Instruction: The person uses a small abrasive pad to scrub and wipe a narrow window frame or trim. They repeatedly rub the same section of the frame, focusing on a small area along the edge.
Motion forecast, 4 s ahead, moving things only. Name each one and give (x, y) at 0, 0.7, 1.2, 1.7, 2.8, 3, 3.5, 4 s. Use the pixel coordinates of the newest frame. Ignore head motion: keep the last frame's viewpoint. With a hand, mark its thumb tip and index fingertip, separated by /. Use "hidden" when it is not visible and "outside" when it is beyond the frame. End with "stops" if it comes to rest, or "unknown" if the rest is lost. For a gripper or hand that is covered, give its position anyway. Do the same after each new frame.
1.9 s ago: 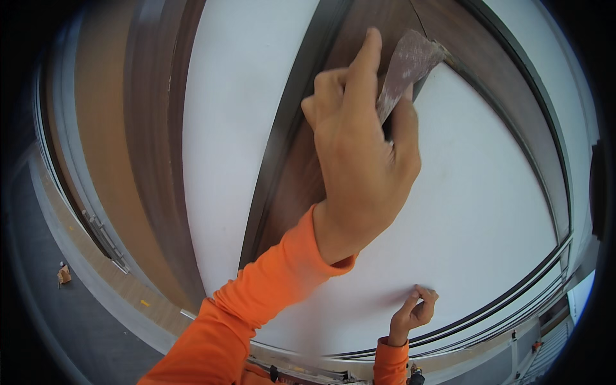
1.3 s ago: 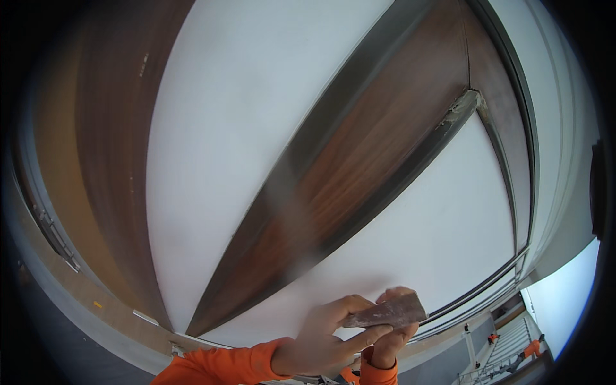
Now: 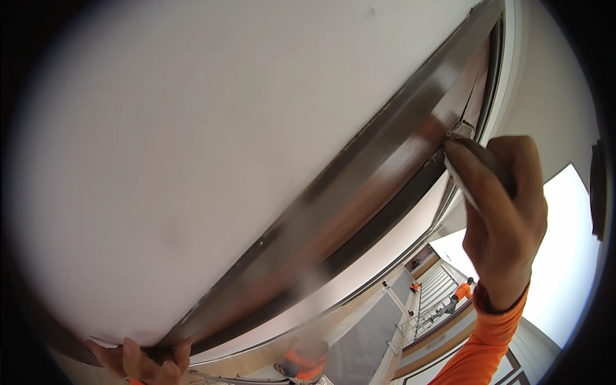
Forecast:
small sandpaper piece: (478, 171) (450, 166) (475, 122) (460, 147) (477, 157) (467, 176) (499, 155) (451, 180)
left hand: (161, 339)/(150, 356) (139, 337)/(131, 353) (131, 335)/(120, 350) (129, 332)/(117, 343) (144, 342)/(139, 360) (144, 343)/(138, 360) (144, 346)/(137, 367) (144, 343)/(140, 365)
right hand: (462, 166)/(462, 136) (475, 145)/(459, 107) (476, 131)/(456, 86) (474, 122)/(466, 79) (480, 159)/(477, 121) (478, 164)/(475, 127) (484, 173)/(487, 130) (474, 176)/(471, 127)

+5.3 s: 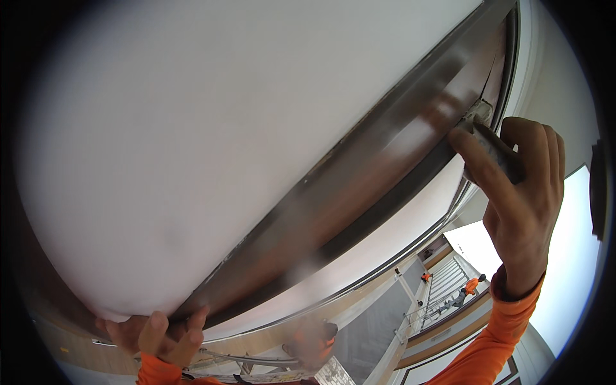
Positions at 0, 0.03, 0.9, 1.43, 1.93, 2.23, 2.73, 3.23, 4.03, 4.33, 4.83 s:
small sandpaper piece: (495, 151) (495, 151) (537, 175) (551, 153) (560, 187) (547, 162) (524, 153) (515, 149) (523, 129) (513, 151) (492, 132)
left hand: (181, 307)/(197, 328) (178, 309)/(196, 331) (165, 331)/(172, 354) (160, 332)/(165, 355) (157, 334)/(159, 357) (157, 333)/(159, 355) (154, 327)/(155, 347) (157, 320)/(158, 342) (161, 318)/(156, 335) (166, 317)/(158, 331) (171, 307)/(161, 319)
right hand: (481, 165)/(462, 133) (482, 166)/(464, 132) (522, 161)/(526, 133) (544, 152)/(548, 118) (536, 157)/(553, 133) (531, 150)/(530, 120) (516, 142)/(506, 108) (513, 133)/(496, 99) (515, 120)/(501, 91) (509, 128)/(497, 98) (478, 116)/(469, 90)

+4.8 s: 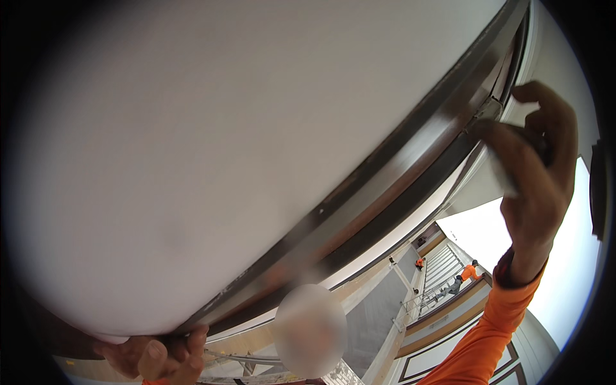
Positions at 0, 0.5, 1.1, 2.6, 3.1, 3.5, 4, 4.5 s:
small sandpaper piece: (505, 164) (507, 149) (498, 162) (491, 133) (483, 142) (484, 134) (528, 124) (449, 161)
left hand: (186, 334)/(182, 352) (191, 329)/(187, 344) (195, 330)/(191, 346) (198, 304)/(190, 319) (191, 311)/(165, 316) (194, 305)/(183, 332) (195, 310)/(180, 320) (190, 310)/(184, 317)
right hand: (492, 144)/(488, 120) (495, 135)/(487, 115) (478, 156)/(482, 131) (475, 123)/(470, 104) (468, 126)/(467, 109) (477, 119)/(468, 102) (518, 114)/(506, 90) (459, 147)/(448, 107)

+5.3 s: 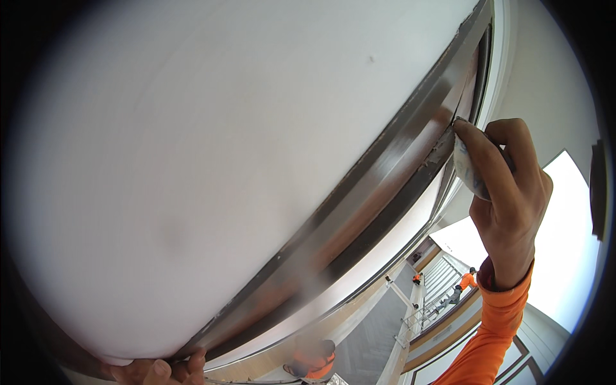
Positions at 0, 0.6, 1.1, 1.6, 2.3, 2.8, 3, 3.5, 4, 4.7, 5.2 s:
small sandpaper piece: (468, 164) (480, 153) (465, 170) (459, 177) (497, 173) (452, 188) (479, 164) (483, 190) (464, 195) (473, 195) (560, 229)
left hand: (198, 351)/(197, 361) (194, 343)/(198, 356) (178, 360)/(194, 373) (189, 360)/(203, 374) (190, 359)/(206, 371) (186, 359)/(202, 373) (186, 356)/(201, 370) (188, 359)/(205, 375) (194, 375)/outside (199, 375)/outside outside
right hand: (470, 168)/(460, 132) (471, 152)/(463, 131) (475, 166)/(466, 137) (476, 170)/(462, 140) (496, 162)/(481, 141) (471, 177)/(457, 153) (479, 161)/(468, 134) (474, 182)/(463, 161) (487, 191)/(484, 167) (485, 192)/(483, 166) (544, 213)/(551, 201)

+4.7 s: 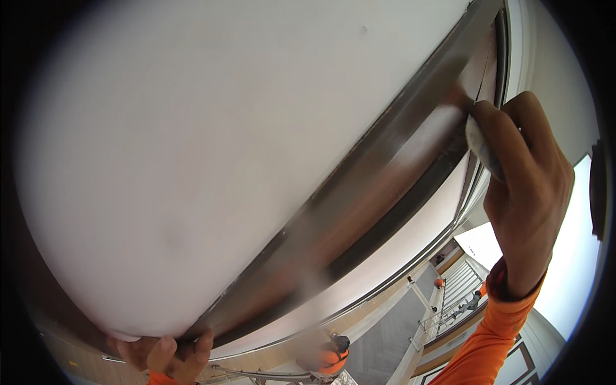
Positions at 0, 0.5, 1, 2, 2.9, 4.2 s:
small sandpaper piece: (481, 145) (581, 182) (488, 190) (423, 338) (442, 165) (468, 209)
left hand: (188, 334)/(201, 348) (193, 350)/(210, 368) (187, 345)/(199, 366) (176, 318)/(183, 331) (234, 314)/(236, 308) (230, 322)/(240, 322)
right hand: (495, 145)/(486, 110) (561, 165)/(564, 143) (502, 181)/(504, 155) (411, 324)/(410, 321) (429, 150)/(466, 134) (458, 182)/(470, 166)

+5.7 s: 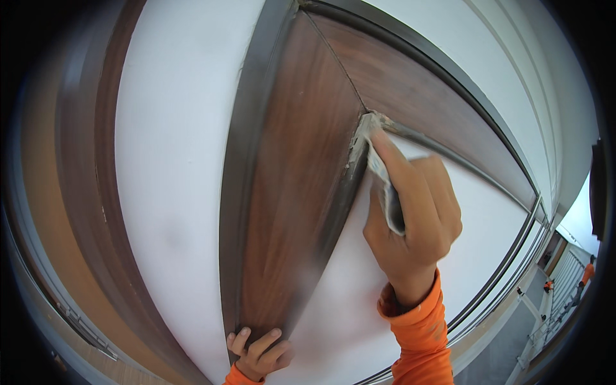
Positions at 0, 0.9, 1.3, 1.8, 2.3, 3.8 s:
small sandpaper piece: (385, 183) (369, 155) (382, 174) (382, 173) (379, 166) (429, 201)
left hand: (282, 345)/(284, 343) (279, 348)/(286, 345) (271, 351)/(283, 345) (271, 349)/(279, 347) (271, 349)/(283, 350) (327, 210)/(326, 141)
right hand: (387, 175)/(378, 137) (387, 166)/(374, 119) (387, 166)/(385, 126) (390, 171)/(386, 131) (389, 163)/(381, 125) (450, 189)/(442, 172)

